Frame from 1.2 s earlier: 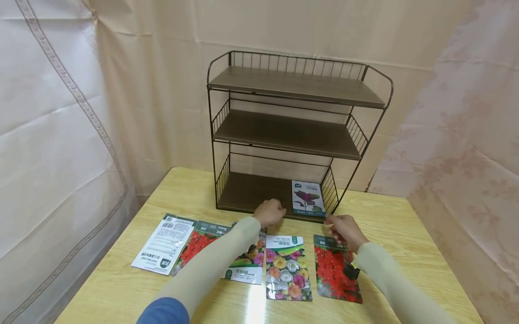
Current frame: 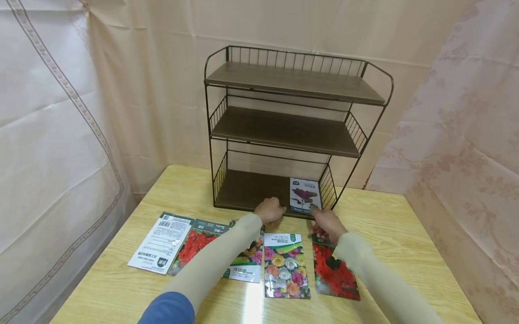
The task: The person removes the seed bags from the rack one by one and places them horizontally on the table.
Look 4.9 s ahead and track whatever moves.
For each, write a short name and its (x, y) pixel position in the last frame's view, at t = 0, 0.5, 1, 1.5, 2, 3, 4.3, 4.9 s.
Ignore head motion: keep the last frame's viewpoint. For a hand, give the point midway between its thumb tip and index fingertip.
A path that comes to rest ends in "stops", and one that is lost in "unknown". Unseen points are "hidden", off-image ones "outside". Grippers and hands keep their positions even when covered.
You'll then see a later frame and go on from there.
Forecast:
white seed packet with purple plant picture: (305, 196) (303, 199) (303, 199) (303, 201) (301, 202) (301, 212) (319, 243) (335, 250)
left hand: (283, 213) (285, 216) (290, 220) (290, 217) (289, 217) (291, 233) (315, 275) (329, 286)
right hand: (313, 211) (318, 214) (315, 220) (316, 223) (314, 223) (321, 229) (346, 266) (361, 278)

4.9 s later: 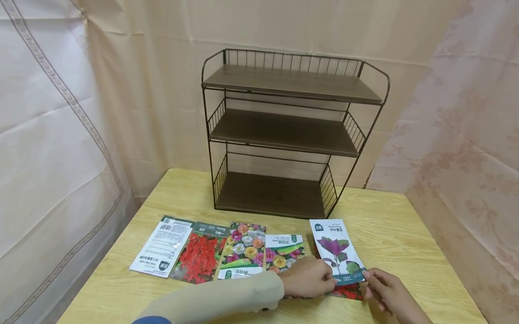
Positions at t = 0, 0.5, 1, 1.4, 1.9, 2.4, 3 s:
white seed packet with purple plant picture: (337, 250) (353, 253) (370, 255) (377, 256) (380, 259) (382, 260) (385, 261)
left hand: (331, 286) (346, 288) (357, 285) (360, 282) (364, 282) (364, 282) (354, 271)
right hand: (363, 278) (377, 283) (394, 288) (401, 287) (405, 287) (407, 289) (416, 297)

